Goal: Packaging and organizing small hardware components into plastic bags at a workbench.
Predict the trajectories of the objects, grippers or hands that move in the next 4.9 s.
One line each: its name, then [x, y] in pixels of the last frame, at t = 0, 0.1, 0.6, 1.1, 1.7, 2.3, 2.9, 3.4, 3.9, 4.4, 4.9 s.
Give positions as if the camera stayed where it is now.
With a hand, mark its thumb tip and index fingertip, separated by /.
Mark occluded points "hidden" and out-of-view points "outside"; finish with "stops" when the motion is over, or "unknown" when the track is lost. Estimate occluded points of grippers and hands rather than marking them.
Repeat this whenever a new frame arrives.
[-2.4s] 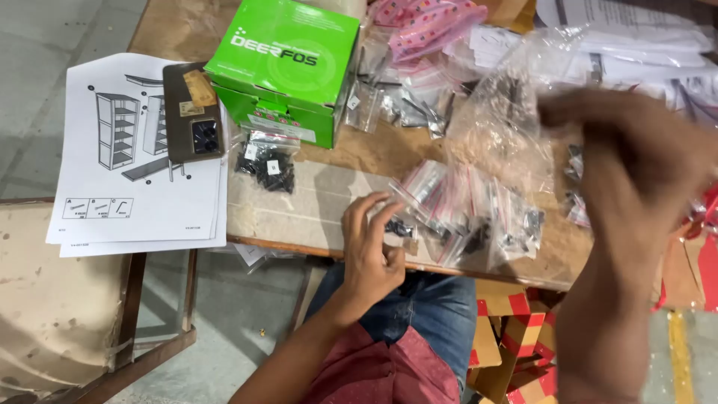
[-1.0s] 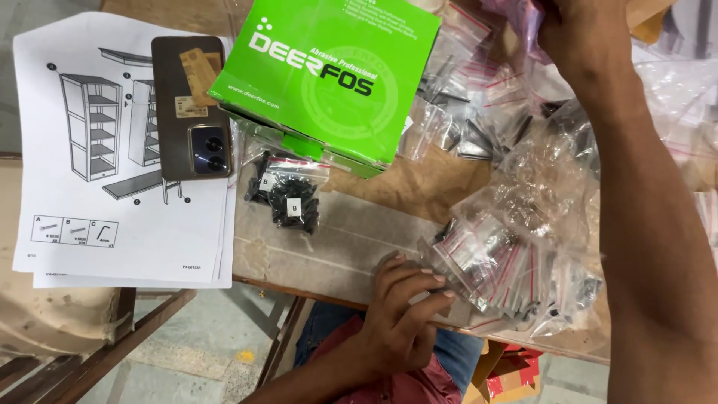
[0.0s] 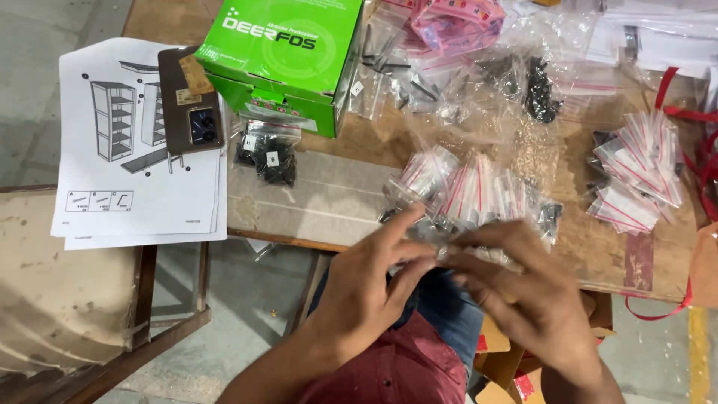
small clear zip bag with red seal line: [432, 241] [435, 259] [431, 254] [434, 251] [424, 252] [443, 288] [427, 279] [416, 277] stops
large clear plastic bag of black screws: [510, 95] [510, 95] [510, 95] [510, 95] [510, 95] [510, 95] [495, 100] [556, 99] [563, 105] [552, 106] [558, 108]
left hand: [430, 262]/[407, 206] [427, 281]/[418, 221] [450, 284]/[443, 267] [449, 273]/[443, 252] [451, 268]/[444, 259] [456, 308]/[458, 245] [426, 274]/[426, 250] [413, 275]/[414, 247] stops
right hand: [467, 275]/[464, 238] [455, 303]/[447, 276] [453, 282]/[456, 267] [448, 291]/[458, 273] [454, 277]/[458, 261] [450, 274]/[451, 260] [481, 150]/[478, 149] [516, 113]/[522, 96] [514, 107]/[526, 78] [516, 92]/[520, 78] [528, 77]/[511, 74]

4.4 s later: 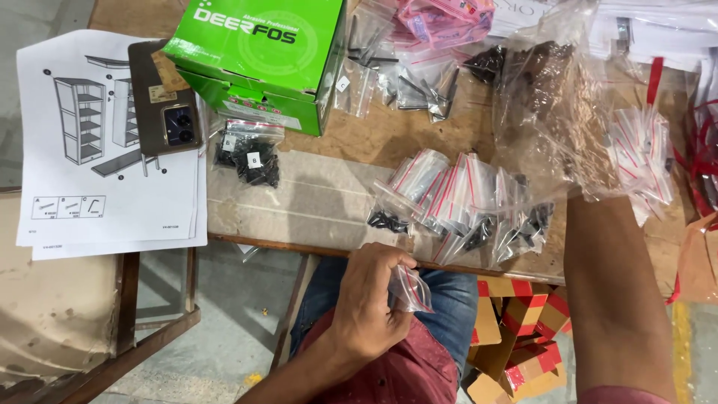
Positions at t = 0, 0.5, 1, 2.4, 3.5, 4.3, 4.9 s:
small clear zip bag with red seal line: [409, 290] [410, 291] [413, 294] [408, 298] [383, 230] [387, 197] [383, 191]
large clear plastic bag of black screws: [550, 107] [556, 109] [554, 108] [558, 92] [533, 95] stops
handful of small black screws: hidden hidden [566, 77] [576, 135] [445, 232] [422, 197] [430, 191]
left hand: [404, 290]/[409, 261] [404, 292]/[408, 260] [407, 296]/[411, 266] [408, 296]/[407, 270] [407, 251]/[385, 194] [405, 207]/[388, 172] [411, 202]/[398, 165]
right hand: [514, 92]/[517, 78] [526, 77]/[508, 73] [582, 62]/[551, 55] [571, 118]/[561, 118] [454, 193]/[434, 229] [414, 162]/[381, 173] [407, 160]/[377, 174]

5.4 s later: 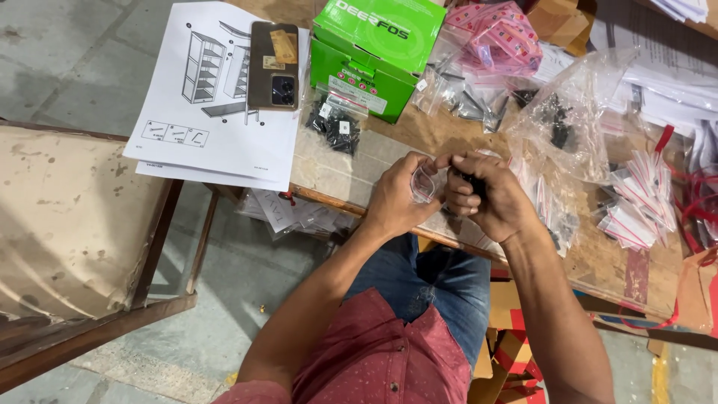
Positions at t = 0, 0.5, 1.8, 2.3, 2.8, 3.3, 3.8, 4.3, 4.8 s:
handful of small black screws: [475, 183] hidden [474, 170] [476, 169] [477, 168] [464, 162] [471, 166] [477, 171] [480, 171]
right hand: [461, 161]/[445, 166] [444, 175]/[430, 174] [476, 134]/[444, 156] [439, 170]/[428, 177] [476, 149]/[447, 141] [479, 132]/[444, 161] [456, 145]/[431, 159] [467, 139]/[444, 138] [445, 164]/[422, 158]

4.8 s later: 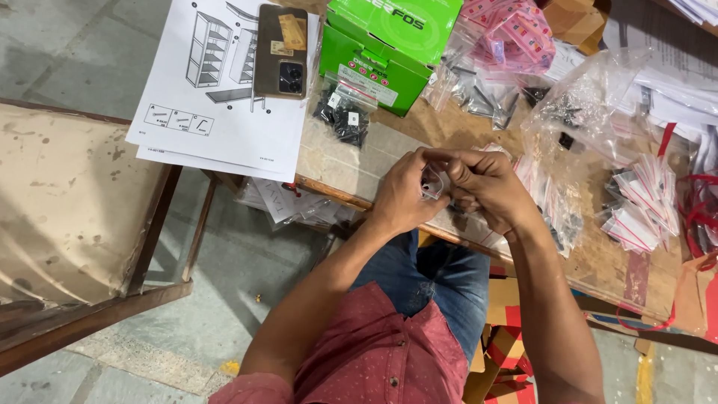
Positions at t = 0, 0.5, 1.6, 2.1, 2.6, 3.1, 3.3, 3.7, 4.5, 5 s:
handful of small black screws: [488, 171] [490, 172] hidden [486, 165] [474, 155] [471, 156] [474, 164] [474, 163] [475, 162] hidden
right hand: [454, 163]/[429, 155] [487, 146]/[452, 137] [440, 164]/[419, 148] [483, 149]/[459, 123] [485, 123]/[454, 124] [474, 147]/[450, 131] [470, 138]/[451, 137] [454, 156]/[437, 166] [469, 135]/[452, 123] [463, 148]/[441, 167]

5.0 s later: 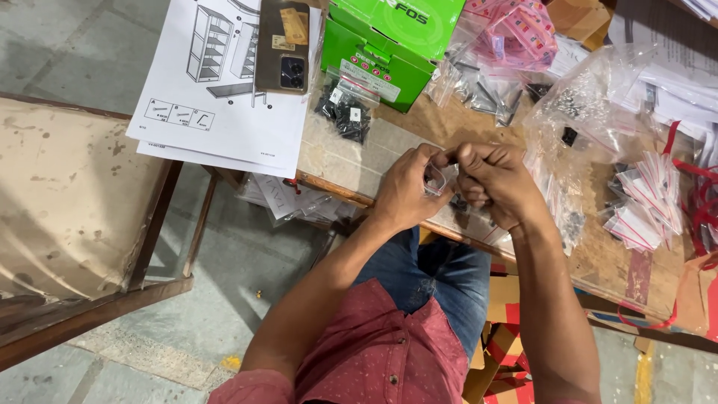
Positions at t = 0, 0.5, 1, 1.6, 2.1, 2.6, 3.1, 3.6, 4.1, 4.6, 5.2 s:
small clear zip bag with red seal line: [438, 178] [433, 180] [432, 175] [431, 176] [429, 180] [423, 179] [418, 174] [448, 202] [499, 178] [512, 198] [541, 209]
large clear plastic bag of black screws: [583, 101] [583, 101] [583, 101] [605, 95] [586, 110] [592, 120] [593, 113] [607, 109] stops
left hand: [452, 189]/[441, 159] [450, 191]/[441, 163] [452, 184]/[438, 161] [453, 185]/[437, 161] [451, 188]/[437, 162] [444, 185]/[431, 161] [428, 183]/[430, 158] [452, 194]/[501, 130] [487, 218]/[485, 190] [510, 229]/[506, 199] [533, 258]/[533, 213]
right hand: [468, 144]/[445, 163] [473, 139]/[448, 138] [549, 180]/[535, 174] [592, 107]/[588, 117] [567, 125]/[566, 118] [580, 106]/[583, 101] [592, 127]/[591, 119] [473, 209]/[471, 182] [524, 183]/[530, 192] [536, 197]/[545, 200] [571, 213]/[579, 206]

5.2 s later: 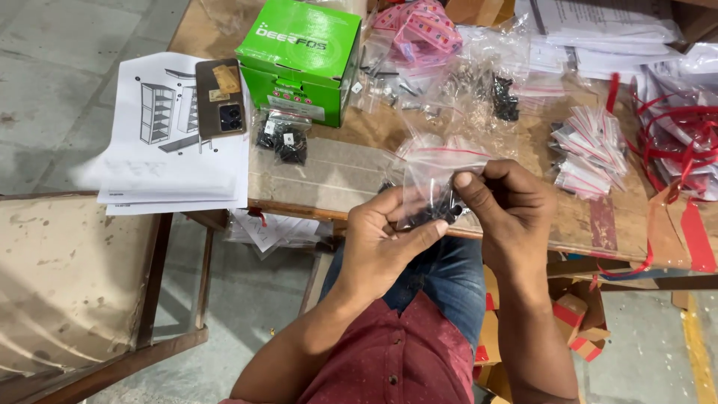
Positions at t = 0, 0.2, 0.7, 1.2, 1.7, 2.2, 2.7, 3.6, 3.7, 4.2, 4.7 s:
small clear zip bag with red seal line: [440, 186] [449, 189] [461, 197] [462, 199] [458, 203] [456, 205] [455, 209] [452, 212] [452, 211] [453, 214] [460, 229]
left hand: [442, 228]/[437, 191] [449, 230]/[443, 198] [454, 249]/[449, 211] [444, 244]/[450, 206] [430, 238]/[444, 208] [449, 248]/[447, 212] [442, 242]/[443, 213] [441, 242]/[443, 214] [439, 244]/[441, 216] [444, 246]/[443, 219] [442, 227]/[442, 213]
right hand: [465, 183]/[470, 175] [480, 183]/[488, 182] [498, 185]/[506, 187] [496, 185]/[507, 187] [486, 189]/[494, 190] [486, 191]/[495, 193] [483, 195]/[491, 196] [489, 197]/[496, 201] [489, 197]/[494, 199] [492, 197]/[497, 188] [486, 228]/[491, 216]

